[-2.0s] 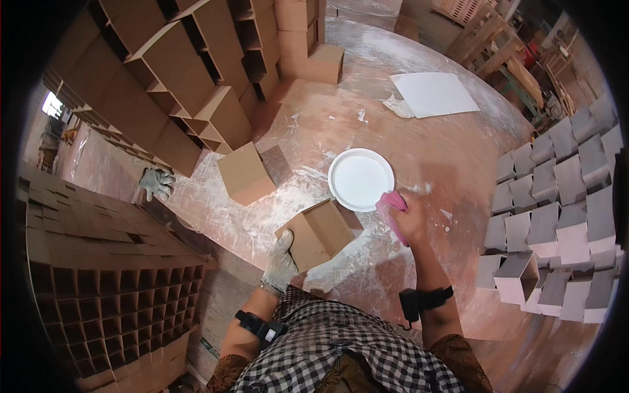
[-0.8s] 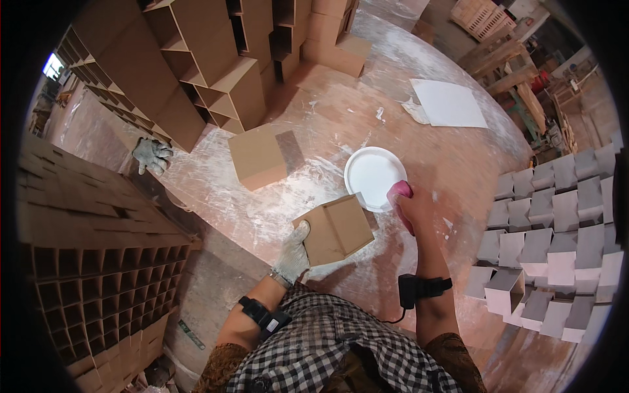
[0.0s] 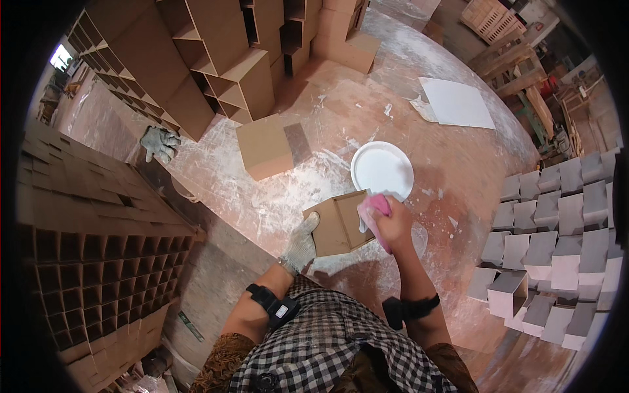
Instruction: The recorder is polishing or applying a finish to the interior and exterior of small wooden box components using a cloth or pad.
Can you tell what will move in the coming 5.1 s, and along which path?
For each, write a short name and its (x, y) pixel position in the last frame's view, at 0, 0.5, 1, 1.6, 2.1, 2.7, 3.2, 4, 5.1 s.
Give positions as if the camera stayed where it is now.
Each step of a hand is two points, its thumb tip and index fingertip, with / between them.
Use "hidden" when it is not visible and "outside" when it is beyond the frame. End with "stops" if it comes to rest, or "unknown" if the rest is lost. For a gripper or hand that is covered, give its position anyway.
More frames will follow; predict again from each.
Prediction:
pink applicator pad: (374, 216) (374, 215) (375, 220) (349, 216) (348, 218) (350, 236) (357, 242) (374, 240) (369, 205)
left hand: (314, 214)/(328, 210) (317, 216)/(330, 209) (315, 214)/(328, 209) (314, 213)/(328, 208) (314, 208)/(327, 205) (315, 207)/(325, 203) (317, 206)/(328, 203) (319, 201)/(331, 199) (318, 207)/(330, 204)
right hand: (368, 212)/(376, 202) (371, 207)/(375, 200) (370, 214)/(375, 204) (351, 222)/(349, 205) (358, 225)/(347, 206) (364, 239)/(357, 221) (371, 247)/(354, 234) (379, 249)/(372, 243) (375, 215)/(375, 200)

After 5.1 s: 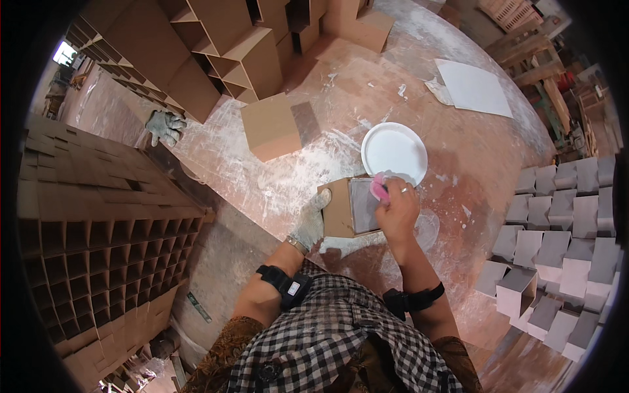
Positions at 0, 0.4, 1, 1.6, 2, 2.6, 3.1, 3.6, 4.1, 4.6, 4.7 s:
small open wooden box: (352, 207) (355, 207) (338, 222) (341, 226) (339, 225) (346, 228) (357, 222) (342, 228) stops
pink applicator pad: (379, 190) (386, 189) (351, 228) (382, 221) (378, 252) (386, 222) (388, 216) (367, 216) (383, 218) (371, 219) (376, 224)
left hand: (326, 190)/(339, 187) (324, 173)/(344, 176) (314, 209)/(325, 209) (315, 217)/(322, 214) (315, 216)/(322, 213) (318, 218)/(329, 216) (339, 207)/(350, 199) (321, 217)/(332, 213) (318, 217)/(326, 213) (323, 219)/(332, 218) (320, 220)/(330, 217)
right hand: (386, 200)/(385, 185) (394, 195)/(393, 180) (364, 229)/(354, 216) (382, 211)/(386, 204) (376, 242)/(382, 238) (388, 208)/(394, 206) (387, 202)/(392, 199) (370, 216)/(373, 203) (383, 203)/(386, 200) (368, 207)/(369, 204) (375, 212)/(376, 210)

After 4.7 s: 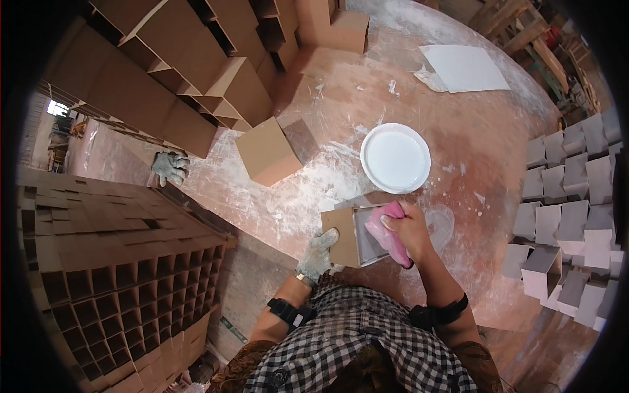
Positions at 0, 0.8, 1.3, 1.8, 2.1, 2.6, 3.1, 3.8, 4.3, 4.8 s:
small open wooden box: (355, 236) (359, 235) (362, 233) (361, 231) (359, 230) (355, 228) (355, 227) (360, 223) stops
pink applicator pad: (387, 230) (401, 224) (407, 251) (404, 227) (413, 249) (398, 257) (401, 267) (406, 261) (407, 261) (398, 202)
left hand: (332, 234)/(342, 229) (336, 229)/(344, 224) (340, 227)/(349, 219) (337, 226)/(346, 217) (332, 225)/(340, 219) (324, 224)/(336, 218) (319, 221)/(335, 218) (326, 218)/(341, 215) (329, 216)/(344, 216) (333, 217)/(347, 215)
right hand: (385, 218)/(386, 216) (398, 209)/(401, 205) (399, 243)/(404, 238) (408, 232)/(406, 220) (413, 246)/(412, 236) (403, 253)/(400, 241) (402, 264)/(403, 252) (405, 259)/(413, 251) (412, 254)/(417, 246) (405, 202)/(407, 190)

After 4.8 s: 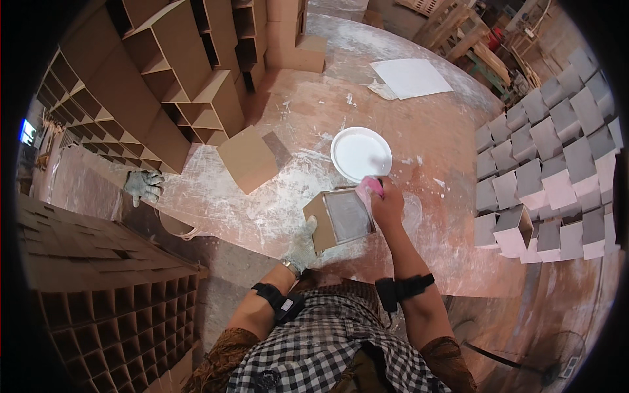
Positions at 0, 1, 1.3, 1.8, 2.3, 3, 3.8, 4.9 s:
pink applicator pad: (370, 193) (352, 215) (359, 199) (362, 196) (353, 203) (340, 219) (363, 215) (385, 243)
left hand: (311, 217)/(322, 215) (316, 221)/(326, 217) (318, 220)/(329, 216) (320, 219)/(331, 215) (319, 218)/(332, 216) (318, 217)/(330, 215) (310, 214)/(321, 215) (326, 215)/(336, 216)
right hand: (375, 191)/(375, 180) (357, 199)/(360, 192) (358, 187)/(365, 179) (360, 194)/(355, 180) (354, 210)/(342, 199) (346, 223)/(339, 208) (370, 216)/(370, 204) (383, 233)/(389, 230)

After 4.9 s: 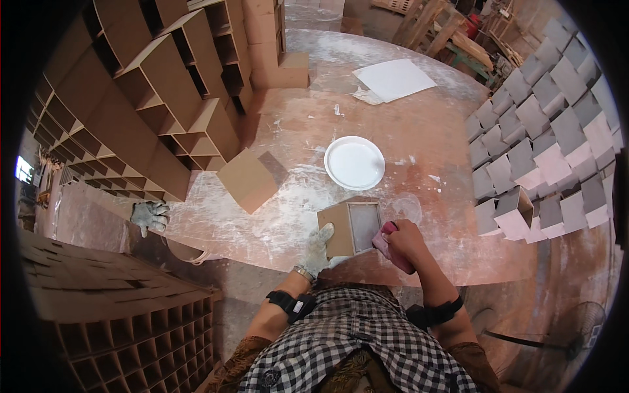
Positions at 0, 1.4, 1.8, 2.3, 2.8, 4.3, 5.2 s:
small open wooden box: (349, 229) (336, 224) (333, 216) (325, 217) (332, 218) (339, 219) (341, 220)
pink applicator pad: (388, 244) (393, 239) (378, 238) (369, 239) (398, 214) (378, 174) (365, 187)
left hand: (328, 225)/(338, 224) (324, 220)/(329, 215) (306, 210)/(321, 204) (316, 207)/(326, 201) (331, 215)/(339, 209) (339, 224)/(339, 215) (352, 224)/(349, 214)
right hand: (385, 234)/(391, 231) (397, 226)/(390, 222) (378, 221)/(372, 217) (369, 223)/(365, 222) (398, 197)/(397, 195) (372, 165)/(374, 159) (375, 192)/(366, 181)

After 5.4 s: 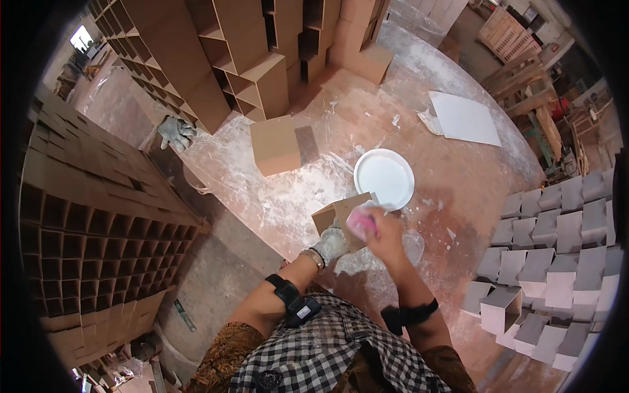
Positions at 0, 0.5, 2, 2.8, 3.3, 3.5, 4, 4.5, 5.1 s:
pink applicator pad: (362, 223) (349, 236) (359, 239) (344, 221) (346, 226) (359, 251) (377, 244) (390, 248) (357, 224)
left hand: (354, 235)/(357, 225) (357, 248)/(364, 230) (364, 244)/(364, 225) (360, 253)/(364, 238) (355, 257)/(359, 243) (357, 251)/(358, 235) (348, 251)/(354, 235) (349, 246)/(353, 231) (334, 244)/(339, 231)
right hand: (370, 227)/(368, 213) (354, 232)/(357, 215) (368, 236)/(359, 224) (358, 226)/(346, 213) (360, 231)/(347, 216) (370, 250)/(356, 240) (383, 240)/(376, 230) (397, 248)/(392, 237) (358, 231)/(356, 216)

